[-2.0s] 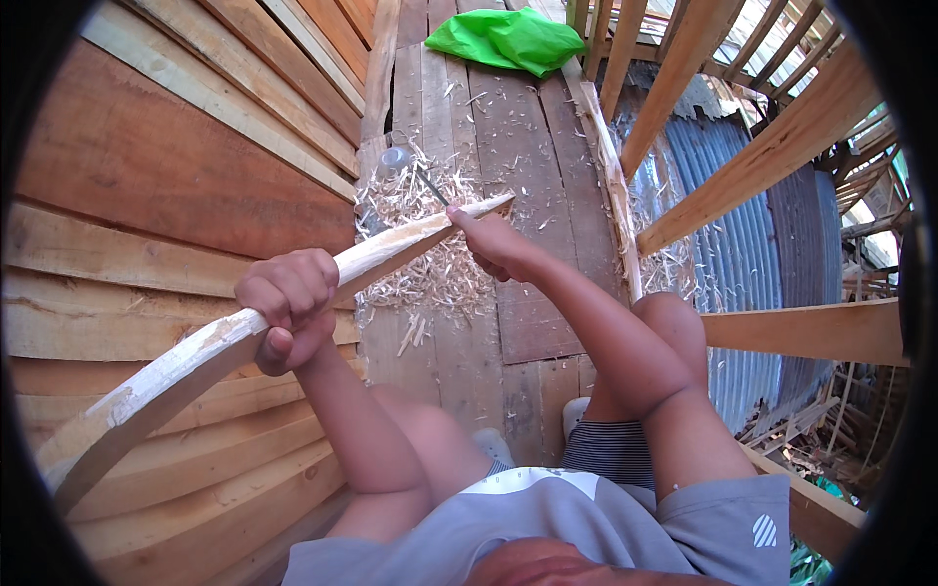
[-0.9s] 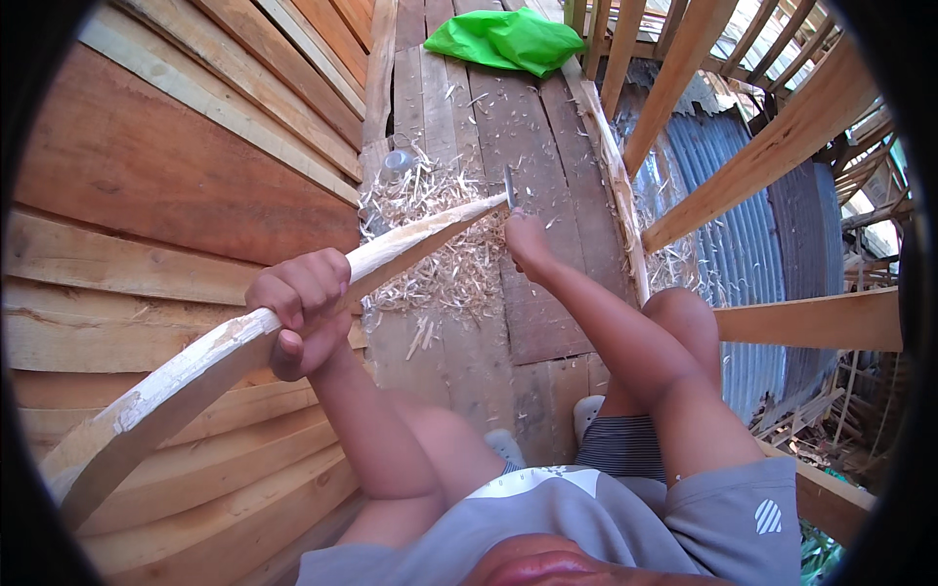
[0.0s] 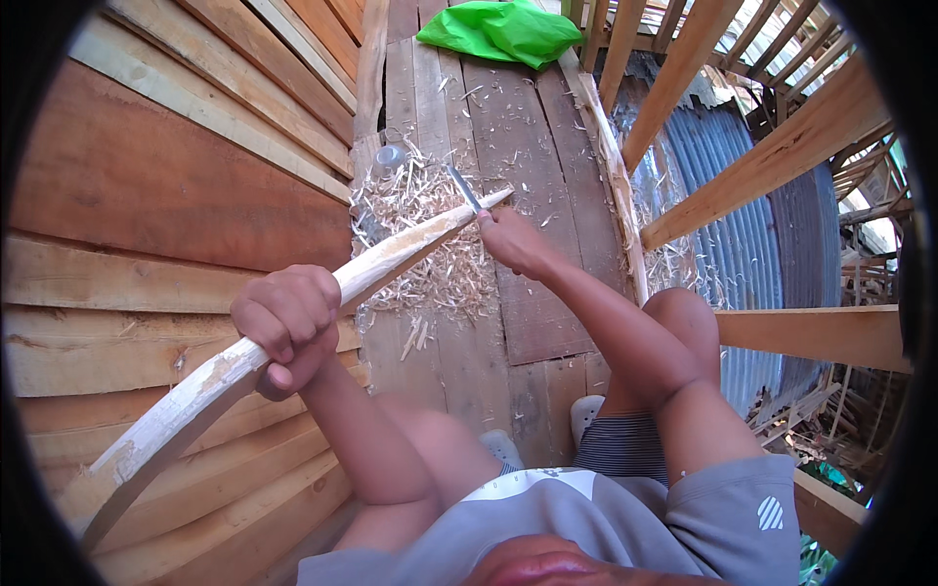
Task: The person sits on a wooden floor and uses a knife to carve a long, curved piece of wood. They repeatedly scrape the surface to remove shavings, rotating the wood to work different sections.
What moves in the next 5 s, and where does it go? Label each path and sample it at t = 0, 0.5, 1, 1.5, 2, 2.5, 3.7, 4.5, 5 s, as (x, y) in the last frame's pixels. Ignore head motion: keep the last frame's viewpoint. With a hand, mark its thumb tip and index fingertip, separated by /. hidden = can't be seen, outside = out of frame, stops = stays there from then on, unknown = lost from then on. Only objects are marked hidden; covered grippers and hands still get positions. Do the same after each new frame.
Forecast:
long carved piece of wood: (331, 296) (331, 294) (333, 293) (332, 291) (327, 294) (326, 292) (312, 302) (330, 296) (327, 295)
carving knife: (475, 204) (485, 202) (486, 199) (489, 197) (482, 197) (488, 192) (497, 184) (475, 199) (465, 207)
right hand: (489, 207)/(497, 237) (500, 214)/(503, 236) (497, 207)/(506, 231) (493, 207)/(503, 233) (493, 209)/(496, 231) (494, 203)/(498, 225) (507, 160)/(509, 195) (484, 200)/(492, 229) (496, 213)/(497, 235)

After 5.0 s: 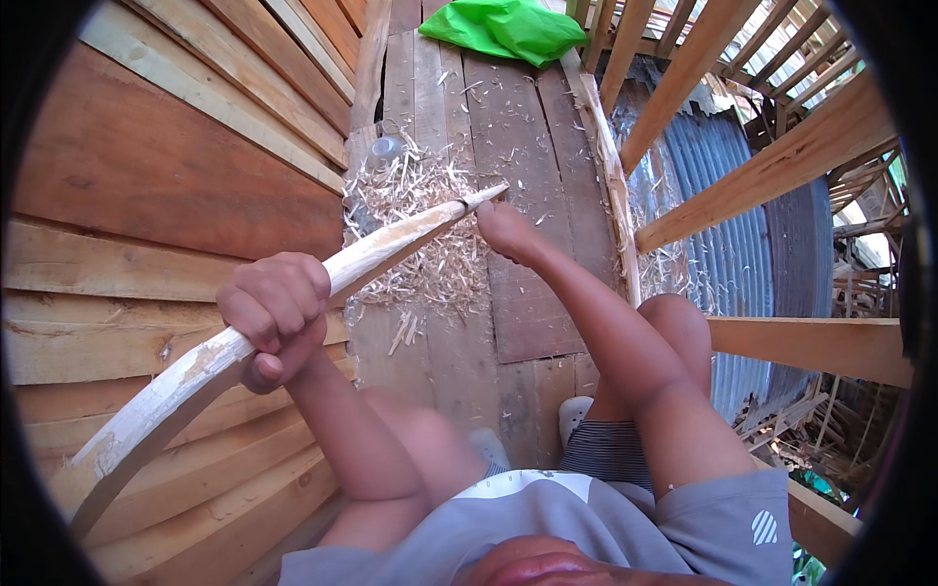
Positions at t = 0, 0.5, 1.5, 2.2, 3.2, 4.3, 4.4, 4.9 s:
long carved piece of wood: (318, 286) (324, 279) (268, 314) (275, 334) (285, 289) (279, 308) (286, 300) (287, 296)
carving knife: (462, 202) (488, 194) (490, 197) (473, 218) (429, 232) (438, 236) (447, 232) (465, 232)
left hand: (281, 368)/(272, 342) (285, 376)/(278, 346) (277, 350)/(269, 303) (209, 401)/(256, 309) (223, 253)/(216, 283) (228, 274)/(227, 294) stops
right hand: (492, 209)/(492, 232) (503, 215)/(501, 237) (498, 227)/(503, 242) (485, 231)/(485, 254) (467, 238)/(474, 259) (479, 243)/(481, 258) (474, 239)/(476, 255) (484, 242)/(491, 260)

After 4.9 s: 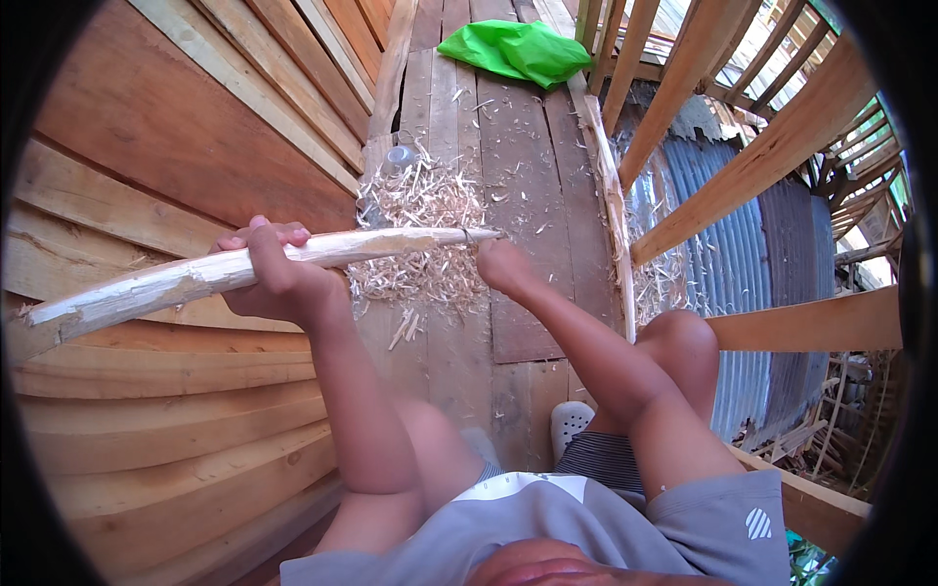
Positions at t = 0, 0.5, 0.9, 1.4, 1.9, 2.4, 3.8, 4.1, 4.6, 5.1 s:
carving knife: (465, 233) (431, 236) (434, 233) (478, 231) (478, 233) (436, 232) (475, 232) (480, 235) (459, 235) (477, 230)
left hand: (259, 221)/(254, 245) (255, 227)/(243, 247) (257, 226)/(244, 247) (260, 228)/(239, 245) (265, 228)/(237, 244) (262, 233)/(229, 244) (269, 237)/(239, 238) stops

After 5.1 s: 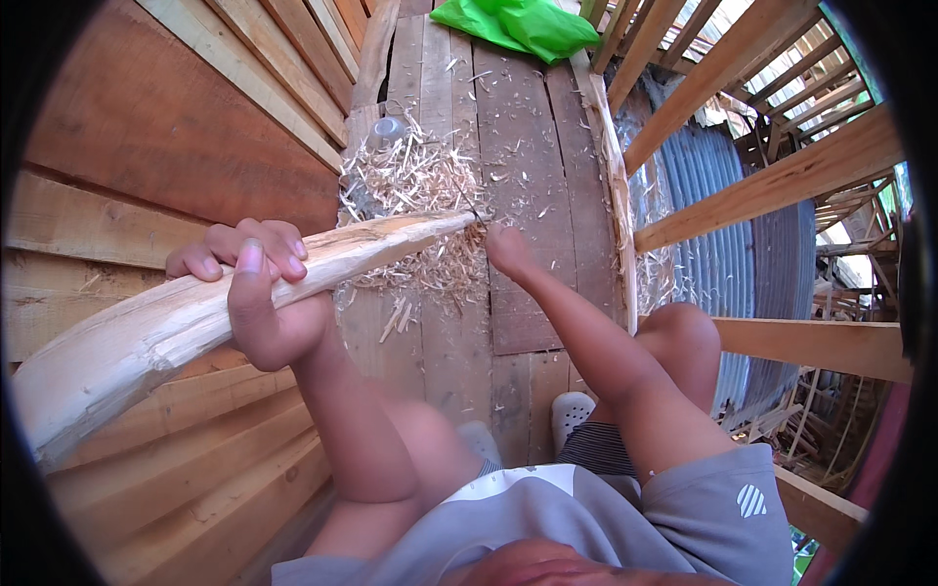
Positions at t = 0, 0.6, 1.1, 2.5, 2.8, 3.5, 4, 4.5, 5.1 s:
long carved piece of wood: (289, 272) (285, 274) (283, 273) (245, 494) (228, 409) (211, 439) (232, 379) (263, 301) (274, 346)
carving knife: (475, 214) (457, 218) (465, 216) (456, 211) (436, 229) (415, 285) (475, 196) (433, 238) (458, 250)
left hand: (250, 257)/(203, 258) (245, 256)/(201, 260) (255, 241)/(213, 251) (157, 516)/(79, 487) (200, 389)/(132, 322) (83, 438)/(98, 384) (96, 373)/(122, 334) (175, 247)/(216, 252) (199, 305)/(230, 327)
right hand: (493, 227)/(496, 241) (477, 220)/(479, 241) (481, 221)/(482, 254) (467, 225)/(462, 248) (450, 252)/(455, 270) (417, 285)/(421, 293) (486, 207)/(487, 226) (450, 239)/(452, 261) (467, 261)/(469, 268)

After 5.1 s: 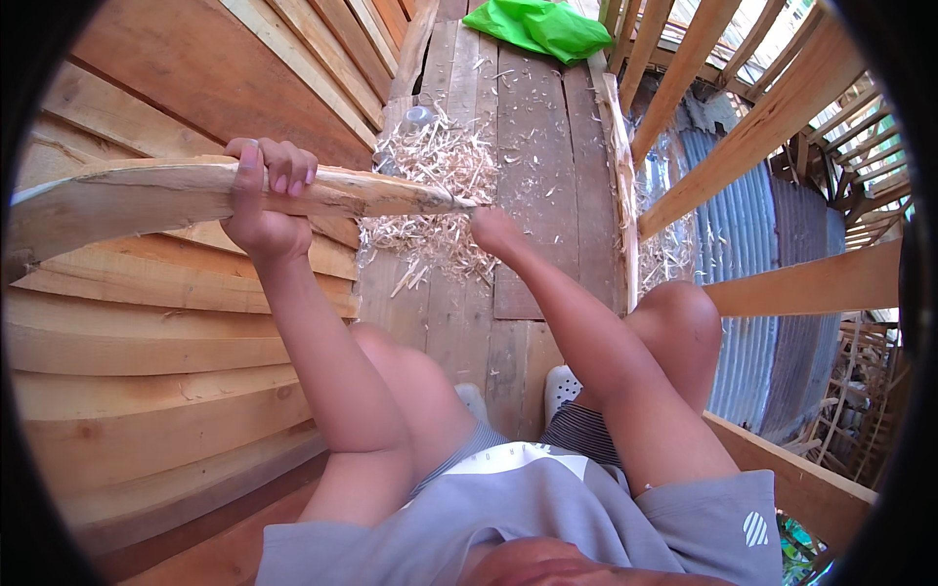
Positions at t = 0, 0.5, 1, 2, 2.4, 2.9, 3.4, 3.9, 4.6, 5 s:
long carved piece of wood: (284, 190) (283, 231) (283, 272) (262, 245) (245, 256) (248, 259) (248, 268) (247, 268) (248, 261) (249, 260)
carving knife: (465, 209) (405, 195) (398, 216) (360, 213) (425, 209) (364, 220) (387, 197) (392, 211) (464, 200) (411, 203)
left hand: (248, 149)/(260, 176) (253, 212)/(262, 228) (271, 260)/(276, 265) (224, 212)/(233, 222) (213, 226)/(219, 237) (214, 227)/(222, 236) (216, 245)/(222, 251) (217, 238)/(222, 246) (223, 235)/(233, 242) (225, 242)/(233, 247)
right hand: (470, 219)/(475, 229) (434, 198)/(434, 226) (426, 221)/(435, 240) (394, 203)/(403, 236) (439, 223)/(450, 231) (395, 214)/(408, 242) (406, 198)/(414, 217) (408, 212)/(427, 227) (487, 203)/(501, 215) (415, 207)/(432, 231)

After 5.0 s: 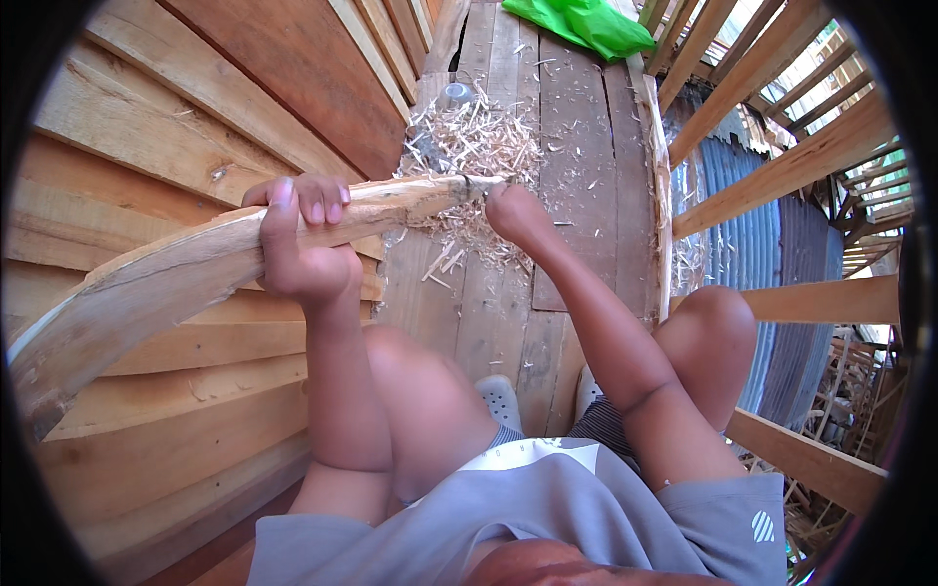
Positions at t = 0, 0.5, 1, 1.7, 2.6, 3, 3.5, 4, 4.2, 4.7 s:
long carved piece of wood: (312, 224) (306, 234) (305, 239) (314, 229) (327, 206) (368, 192) (343, 184) (362, 200) (361, 198) (349, 210)
carving knife: (472, 182) (401, 191) (389, 197) (449, 171) (433, 177) (471, 176) (440, 173) (463, 174) (467, 177) (431, 181)
left hand: (281, 199)/(290, 206) (272, 210)/(284, 220) (269, 207)/(276, 212) (287, 193)/(288, 201) (293, 169)/(299, 181) (341, 142)/(341, 159) (309, 132)/(310, 145) (339, 138)/(333, 148) (343, 144)/(339, 157) (325, 149)/(321, 163)
right hand: (480, 187)/(490, 214) (446, 181)/(456, 220) (432, 185)/(446, 223) (482, 164)/(493, 198) (467, 176)/(476, 207) (497, 175)/(494, 197) (480, 168)/(478, 199) (487, 168)/(485, 193) (498, 177)/(490, 204) (472, 183)/(474, 210)

